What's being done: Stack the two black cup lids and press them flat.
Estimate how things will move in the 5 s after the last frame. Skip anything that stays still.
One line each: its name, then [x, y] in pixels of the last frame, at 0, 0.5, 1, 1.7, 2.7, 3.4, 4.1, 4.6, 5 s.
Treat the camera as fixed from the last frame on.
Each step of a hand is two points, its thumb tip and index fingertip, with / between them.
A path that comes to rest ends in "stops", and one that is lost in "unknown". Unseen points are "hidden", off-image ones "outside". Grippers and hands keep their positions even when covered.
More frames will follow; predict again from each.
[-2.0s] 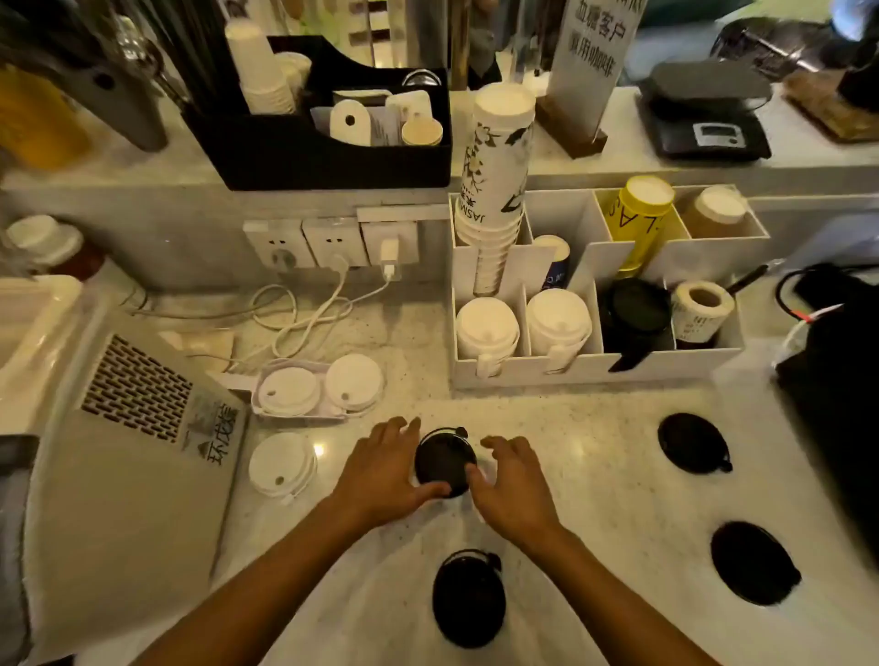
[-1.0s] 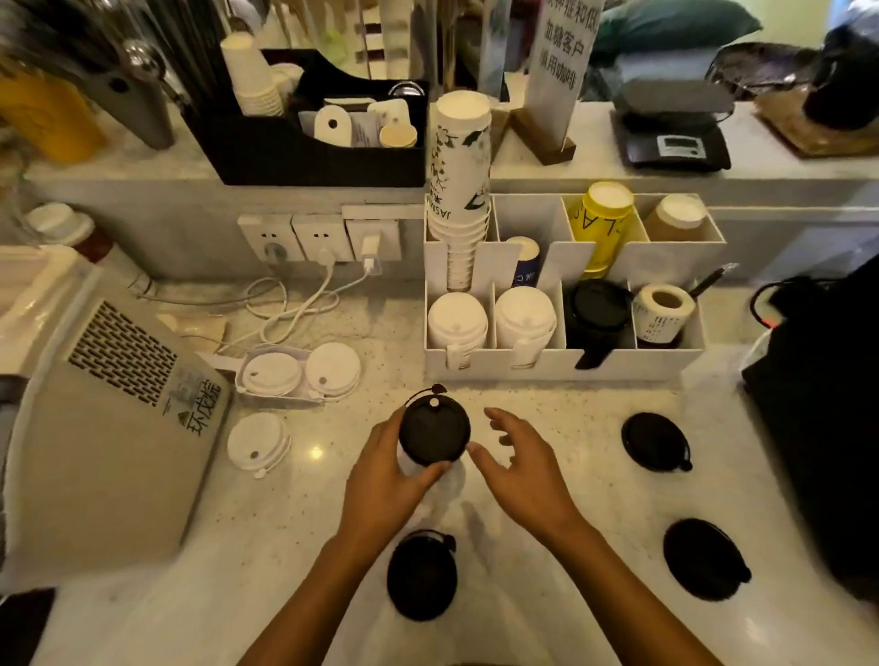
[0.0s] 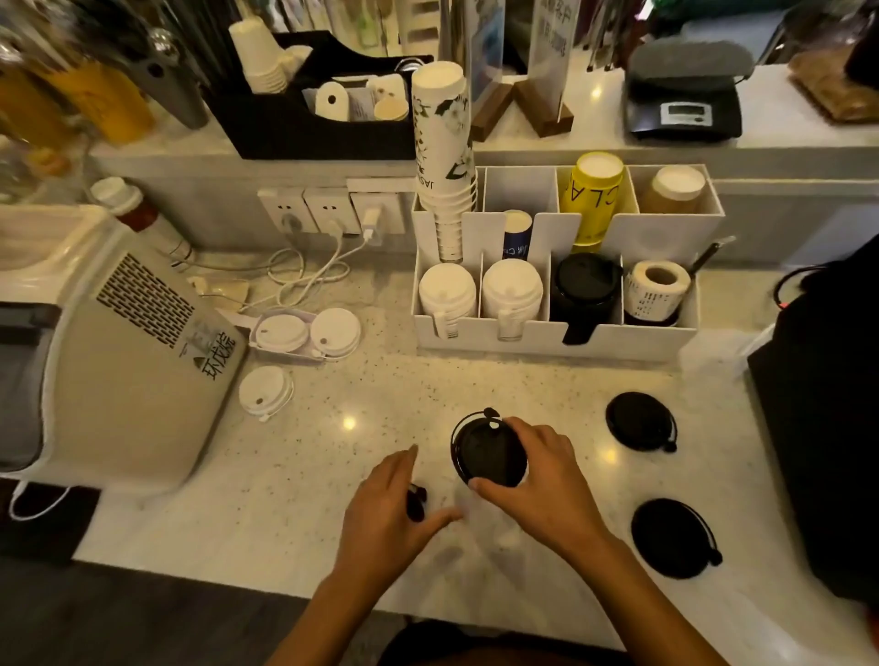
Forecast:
black cup lid: [489, 452] [498, 474] [506, 471] [521, 465] [474, 474] [475, 474] [478, 471] [484, 459] [486, 460]
black cup lid: [412, 504] [391, 519] [426, 512] [467, 478] hidden hidden hidden hidden hidden
left hand: [464, 512]/[415, 447] [397, 564]/[387, 473] [443, 551]/[401, 499] [486, 500]/[444, 456] [472, 505]/[443, 458] [471, 507]/[442, 459] [465, 469]/[461, 428] [479, 467]/[473, 434] [479, 471]/[471, 435]
right hand: [471, 481]/[503, 416] [480, 499]/[517, 437] [488, 495]/[527, 439] [498, 486]/[542, 431] [463, 500]/[493, 444] [462, 494]/[501, 440] [489, 456]/[496, 420] [485, 468]/[492, 433] [485, 466]/[497, 429]

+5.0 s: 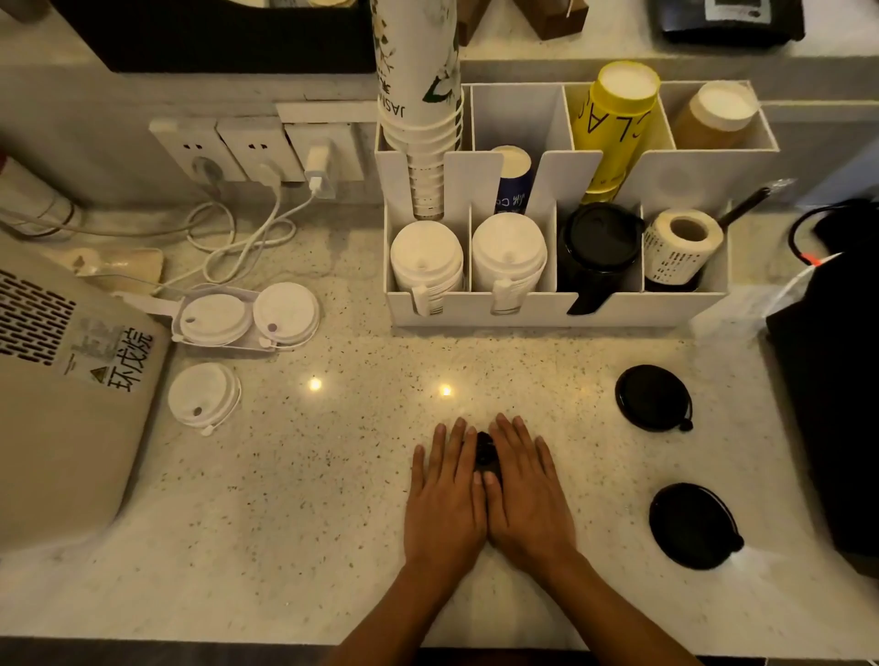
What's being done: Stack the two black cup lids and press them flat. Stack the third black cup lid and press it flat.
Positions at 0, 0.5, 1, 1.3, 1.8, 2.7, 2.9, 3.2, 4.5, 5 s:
black cup lid: [486, 460] [486, 455] [485, 458] [484, 461] [477, 482] [488, 482] [488, 482] [488, 482] hidden hidden
black cup lid: [692, 525] [692, 525] [692, 525] [692, 525] [692, 525] [692, 525] [692, 525] [693, 526] [504, 494] [489, 487]
left hand: [479, 474]/[466, 431] [478, 473]/[467, 430] [475, 470]/[466, 426] [480, 478]/[469, 429] [482, 507]/[460, 444] [493, 514]/[453, 440] [493, 514]/[454, 441] [492, 514]/[456, 441] [496, 525]/[463, 445] [499, 535]/[455, 442]
right hand: [487, 469]/[496, 422] [490, 468]/[495, 423] [490, 465]/[494, 422] [492, 470]/[490, 428] [495, 471]/[491, 424] [556, 500]/[575, 456] [649, 533]/[695, 503] [656, 526]/[747, 528] [487, 533]/[520, 460] [481, 524]/[503, 449]

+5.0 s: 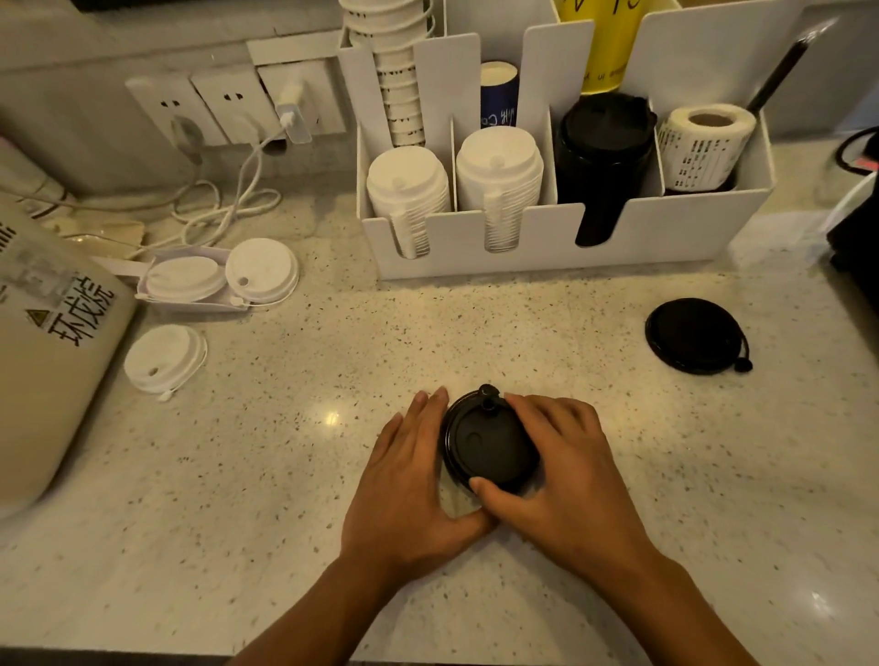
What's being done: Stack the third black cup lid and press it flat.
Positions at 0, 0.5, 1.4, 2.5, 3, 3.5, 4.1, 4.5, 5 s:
black cup lid: [490, 442] [492, 448] [472, 456] [475, 460] [470, 460] [472, 462] [501, 438] [621, 445] [690, 441]
left hand: [503, 497]/[445, 388] [497, 484]/[461, 393] [499, 484]/[455, 395] [496, 481]/[453, 393] [493, 487]/[455, 403] [496, 484]/[453, 400] [529, 477]/[477, 394] [689, 473]/[579, 384] [709, 416]/[678, 408]
right hand: [477, 480]/[504, 391] [469, 476]/[501, 401] [476, 373]/[489, 337] [472, 372]/[492, 339] [474, 374]/[494, 341] [470, 372]/[494, 341] [536, 388]/[531, 402] [657, 362]/[617, 415] [728, 363]/[700, 406]

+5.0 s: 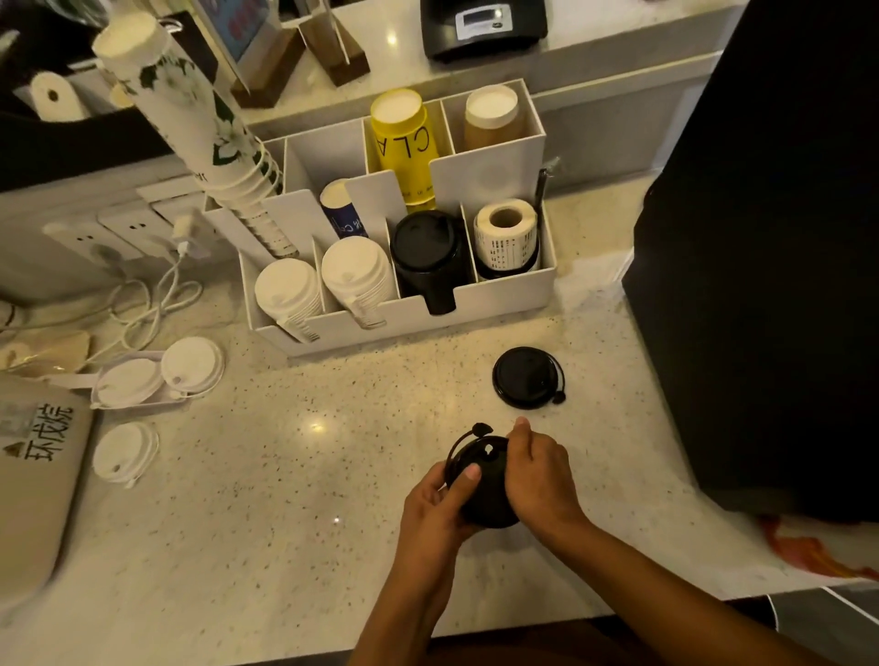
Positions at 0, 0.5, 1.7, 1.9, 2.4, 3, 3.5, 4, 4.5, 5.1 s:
black cup lid: [486, 481] [440, 474] [415, 482] [399, 483] hidden hidden hidden hidden hidden hidden
black cup lid: [526, 376] [522, 372] [461, 444] [430, 471] [412, 478] [417, 478] [418, 494] [434, 530] [454, 529] [453, 488]
left hand: [480, 471]/[482, 456] [422, 465]/[423, 447] [383, 476]/[383, 473] [364, 477]/[380, 481] [387, 492]/[388, 484] [393, 487]/[385, 485] [397, 472]/[384, 476] [418, 492]/[433, 479] [446, 495]/[452, 478] [466, 511]/[447, 477]
right hand: [520, 415]/[501, 450] [492, 384]/[552, 353] [446, 480]/[465, 408] [418, 507]/[432, 433] [405, 511]/[417, 442] [408, 510]/[423, 442] [410, 533]/[414, 456] [428, 460]/[423, 480] [465, 442]/[461, 502] [468, 432]/[465, 457]

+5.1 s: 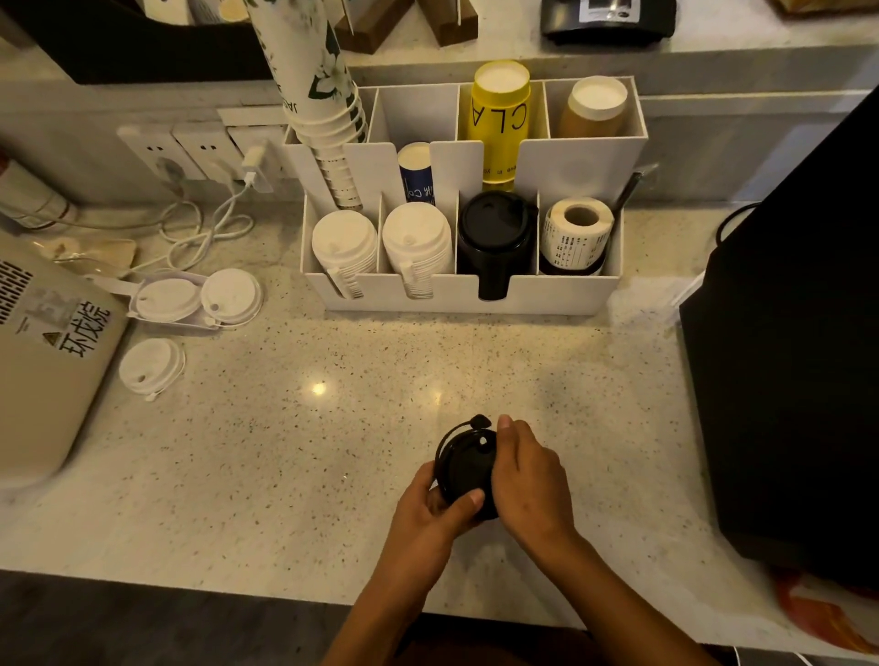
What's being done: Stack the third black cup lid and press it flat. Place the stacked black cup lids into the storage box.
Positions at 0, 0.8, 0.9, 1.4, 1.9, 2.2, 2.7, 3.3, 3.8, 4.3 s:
black cup lid: [471, 472] [483, 456] [482, 457] [482, 457] [484, 479] [476, 482] [474, 490] [488, 466] [485, 453] [478, 436]
left hand: [482, 497]/[467, 460] [474, 463]/[473, 414] [474, 464]/[475, 417] [473, 462]/[472, 420] [475, 455]/[457, 411] [455, 467]/[423, 455] [464, 493]/[438, 474] [495, 451]/[498, 430] [494, 450]/[497, 415] [479, 468]/[468, 418]
right hand: [502, 419]/[488, 445] [508, 432]/[519, 396] [506, 433]/[518, 397] [506, 432]/[518, 398] [500, 426]/[522, 398] [505, 447]/[526, 442] [481, 471]/[491, 453] [520, 386]/[494, 426] [537, 365]/[506, 400] [502, 373]/[480, 396]

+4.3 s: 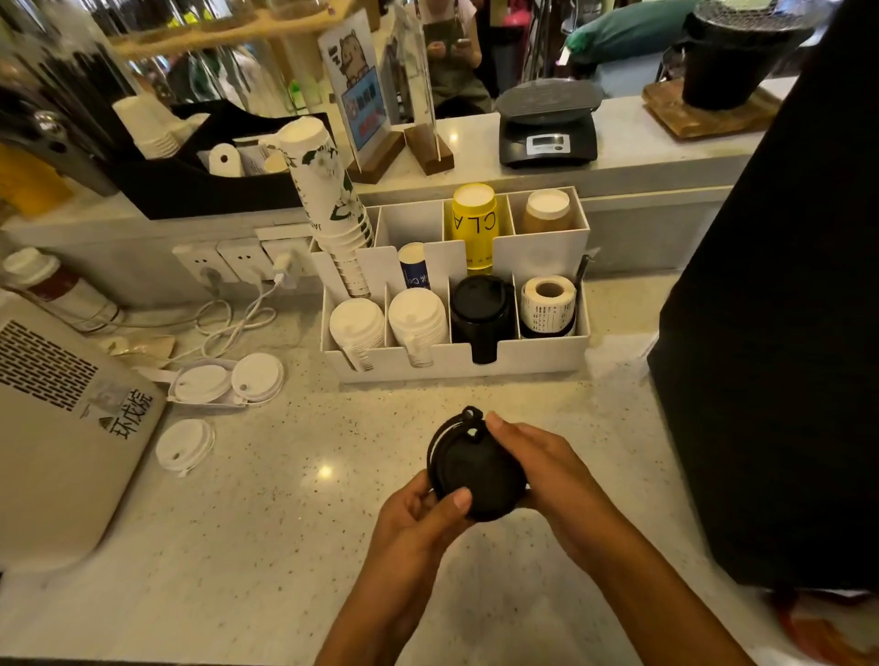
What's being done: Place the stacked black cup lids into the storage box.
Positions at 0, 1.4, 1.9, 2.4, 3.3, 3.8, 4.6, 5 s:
black cup lid: [477, 470] [502, 488] [487, 432] [474, 367] [485, 287] [490, 291] stops
left hand: [479, 495]/[469, 458] [482, 471]/[487, 441] [535, 468]/[478, 382] [507, 405]/[461, 327] [502, 310]/[471, 259] [507, 314]/[477, 265] [509, 281]/[483, 273] [508, 280]/[483, 274]
right hand: [490, 413]/[476, 437] [524, 463]/[495, 461] [514, 410]/[489, 408] [530, 400]/[554, 391] [534, 420]/[570, 401] [531, 426]/[570, 403] stops

